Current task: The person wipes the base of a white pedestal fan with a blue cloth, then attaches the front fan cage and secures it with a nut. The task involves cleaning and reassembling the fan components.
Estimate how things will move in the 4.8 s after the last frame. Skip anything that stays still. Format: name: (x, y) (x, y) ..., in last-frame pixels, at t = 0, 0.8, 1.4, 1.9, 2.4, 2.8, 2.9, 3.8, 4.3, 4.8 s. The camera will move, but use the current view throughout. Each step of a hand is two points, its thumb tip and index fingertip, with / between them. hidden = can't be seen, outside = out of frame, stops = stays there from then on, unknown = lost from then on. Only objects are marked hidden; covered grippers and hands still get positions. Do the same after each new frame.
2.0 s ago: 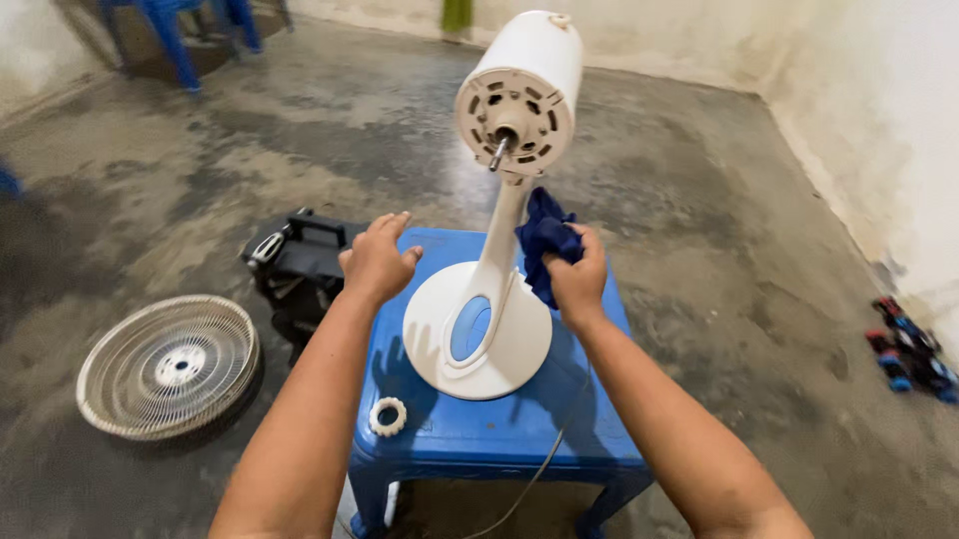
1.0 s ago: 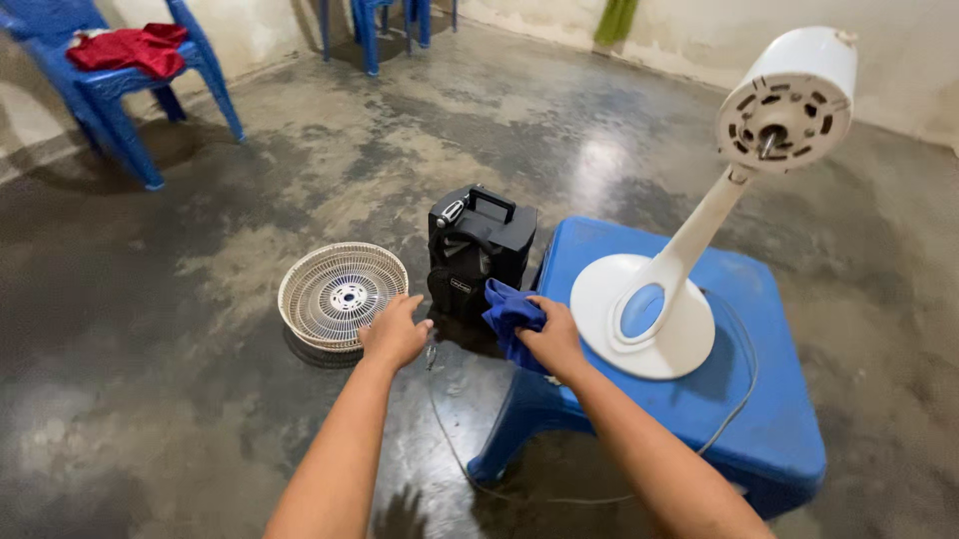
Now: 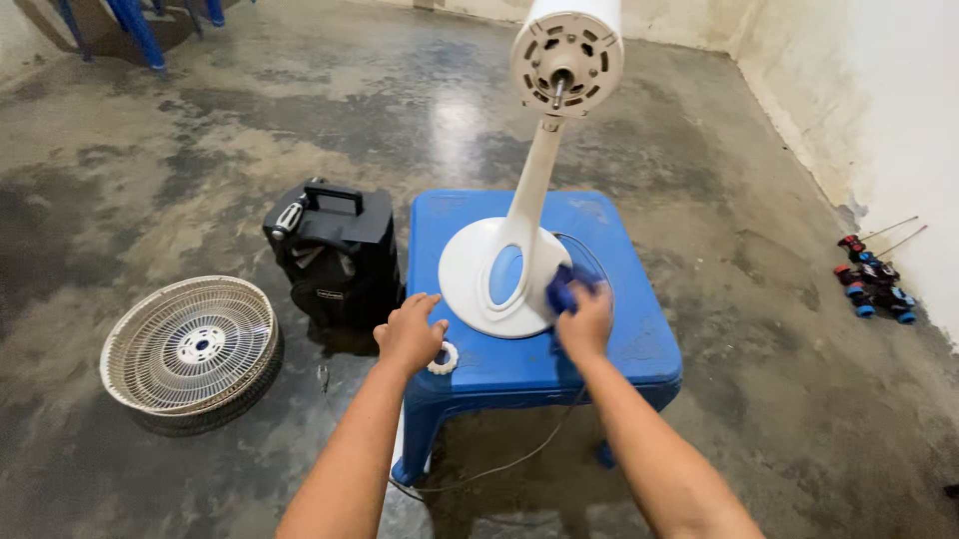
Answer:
blue cloth: (566, 287) (631, 311) (624, 324) stops
left hand: (443, 326)/(435, 297) (560, 316)/(563, 290) (527, 319)/(519, 282) (346, 334)/(321, 300) (172, 424)/(144, 393) (132, 420)/(101, 393) (135, 413)/(105, 386) (164, 391)/(145, 372) (181, 415)/(188, 393) (201, 422)/(208, 423)
right hand: (570, 310)/(572, 283) (634, 337)/(654, 309) (536, 327)/(545, 289) (387, 322)/(384, 276) (262, 376)/(261, 331) (246, 366)/(246, 326) (249, 356)/(246, 317) (249, 328)/(243, 302) (251, 366)/(250, 342) (266, 379)/(272, 356)

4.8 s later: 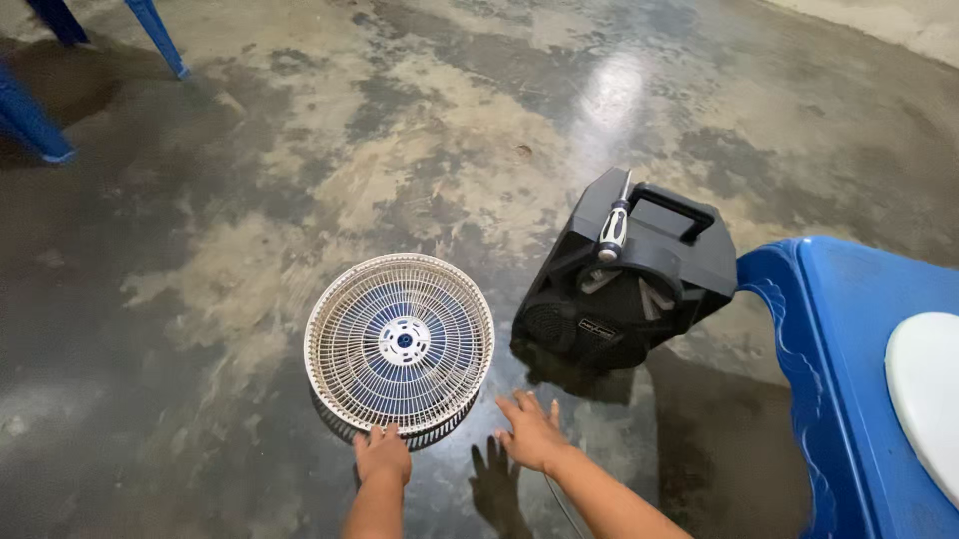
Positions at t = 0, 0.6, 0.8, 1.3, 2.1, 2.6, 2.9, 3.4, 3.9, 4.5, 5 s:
white fan cage: (400, 341) (387, 287) (400, 275) (473, 289) outside outside outside outside hidden hidden hidden
left hand: (395, 455)/(397, 453) (431, 365)/(434, 363) (451, 353)/(456, 349) (555, 404)/(560, 403) outside unknown
right hand: (499, 437)/(500, 400) (540, 421)/(543, 379) (563, 406)/(568, 361) (619, 389)/(627, 340) outside outside outside outside outside unknown

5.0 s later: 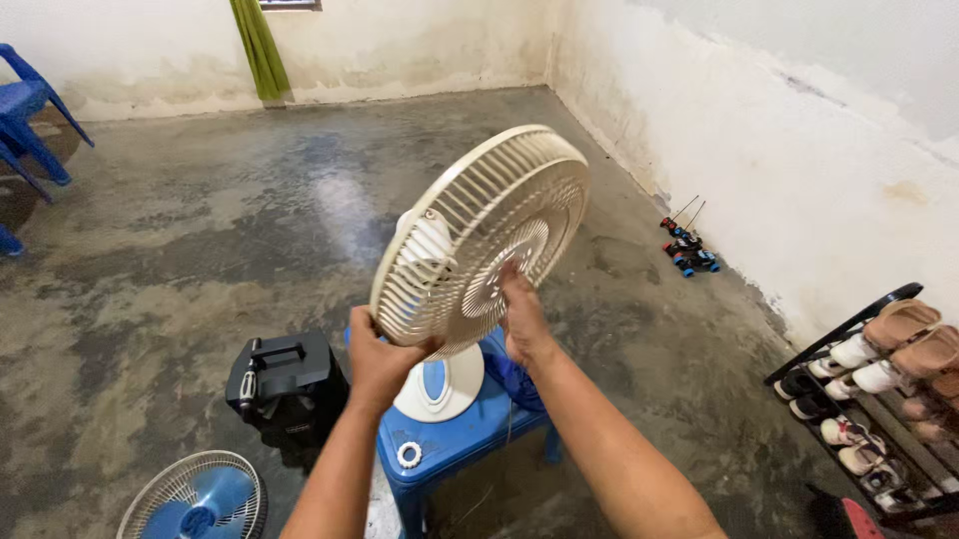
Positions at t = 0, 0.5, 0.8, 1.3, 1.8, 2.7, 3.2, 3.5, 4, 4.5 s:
white fan cage: (487, 247) (548, 222) (518, 235) (466, 279) (431, 326) (424, 284) (429, 278) stops
left hand: (441, 334)/(389, 311) (485, 292)/(473, 275) (449, 304)/(457, 287) (363, 314)/(344, 300) (319, 335)/(318, 340) (333, 279)/(333, 263) (337, 278)/(332, 259) (340, 282)/(333, 262) (336, 294)/(330, 275) (339, 267)/(340, 240)
right hand: (511, 263)/(492, 260) (685, 199)/(654, 194) (621, 276)/(602, 264) (578, 330)/(563, 297) (543, 329)/(537, 302) (531, 291)/(530, 281) (540, 292)/(538, 281) (542, 286)/(540, 274) (533, 267)/(535, 259) (528, 301)/(522, 286)

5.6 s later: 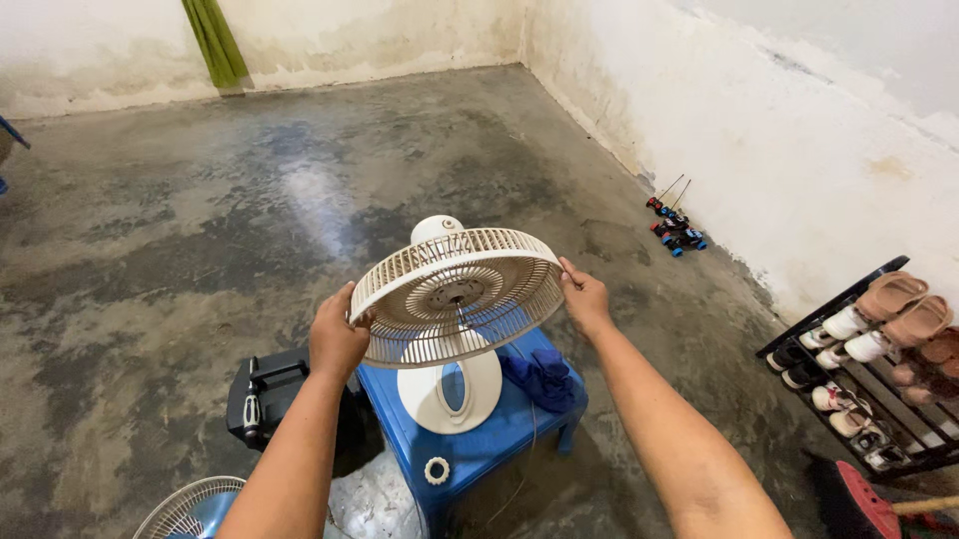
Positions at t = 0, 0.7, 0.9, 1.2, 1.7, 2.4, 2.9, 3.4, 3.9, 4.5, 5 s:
white plastic ring nut: (437, 470) (437, 470) (437, 470) (437, 470) (437, 470) (437, 470) (437, 470) (437, 470) (452, 476) (437, 472) (458, 440)
left hand: (368, 312)/(348, 282) (365, 360)/(322, 318) (362, 398)/(318, 357) (360, 452)/(315, 412) (362, 493)/(324, 448) outside/(325, 517) outside/(387, 510) outside/(413, 501) (430, 534)/(422, 497) (437, 469)/(423, 460) (462, 440)/(460, 449)
right hand: (562, 274)/(559, 265) (564, 297)/(581, 263) (571, 311)/(589, 276) (569, 338)/(583, 303) (528, 389)/(534, 349) (491, 507)/(496, 460) outside/(477, 503) (455, 525)/(453, 498) (455, 522)/(456, 504) (450, 516)/(443, 507) (488, 478)/(484, 468)

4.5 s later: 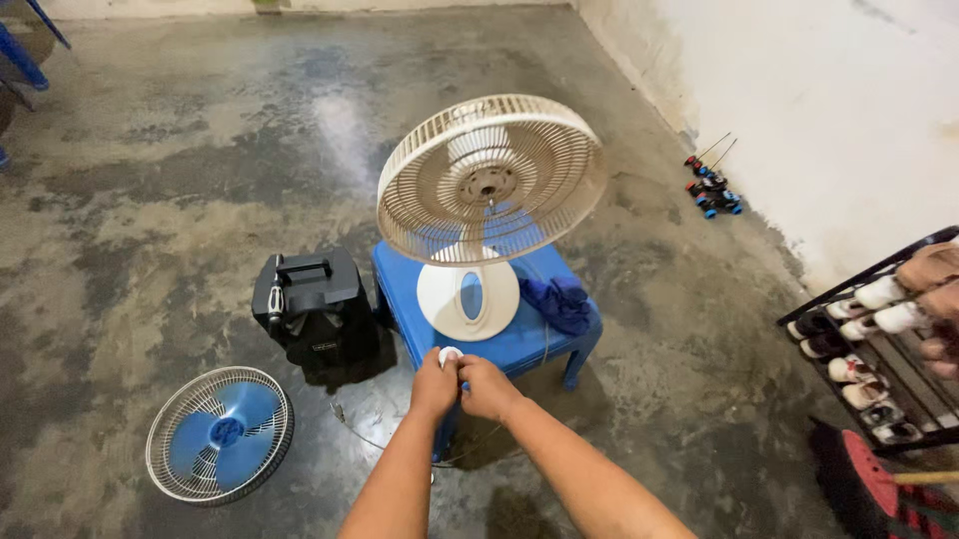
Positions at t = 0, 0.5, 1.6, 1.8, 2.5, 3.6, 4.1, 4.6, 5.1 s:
white fan cage: (490, 183) (490, 183) (489, 181) (488, 183) (480, 192) (486, 183) (501, 218) (519, 218) (529, 234)
white plastic ring nut: (450, 356) (476, 316) (402, 220) (406, 231) (383, 246) hidden hidden hidden hidden
white pedestal fan body: (472, 255) (472, 255) (472, 255) (472, 255) (472, 255) (458, 300) (439, 344) (387, 350) (436, 343)
left hand: (450, 351)/(437, 346) (480, 313)/(477, 324) (414, 212)/(416, 225) (421, 223)/(421, 226) (406, 239)/(398, 233) (478, 183)/(479, 197) (501, 206)/(492, 216) (520, 203)/(514, 205) (536, 216)/(535, 220)
right hand: (459, 390)/(453, 382) (504, 342)/(501, 333) (537, 165)/(554, 101) (539, 161)/(547, 102) (551, 134)/(545, 115) (584, 132)/(580, 120) (601, 199)/(605, 189) (610, 215)/(613, 205) (602, 246)/(603, 243)

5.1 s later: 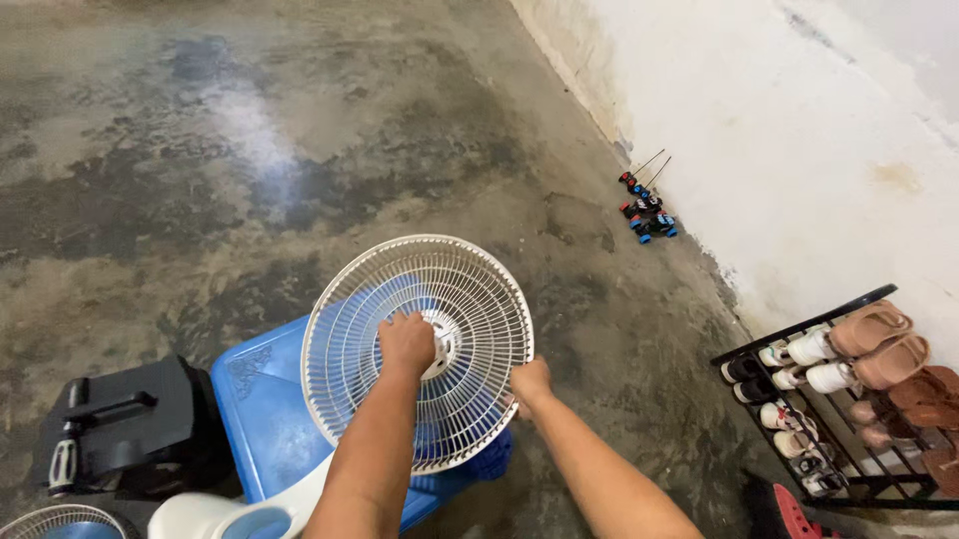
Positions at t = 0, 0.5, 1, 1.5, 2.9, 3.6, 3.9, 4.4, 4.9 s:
left hand: (423, 339)/(423, 340) (408, 342)/(407, 343) (393, 361)/(372, 338) (422, 355)/(393, 326) (430, 354)/(409, 332) (437, 351)/(407, 346) (436, 350)/(405, 341) stops

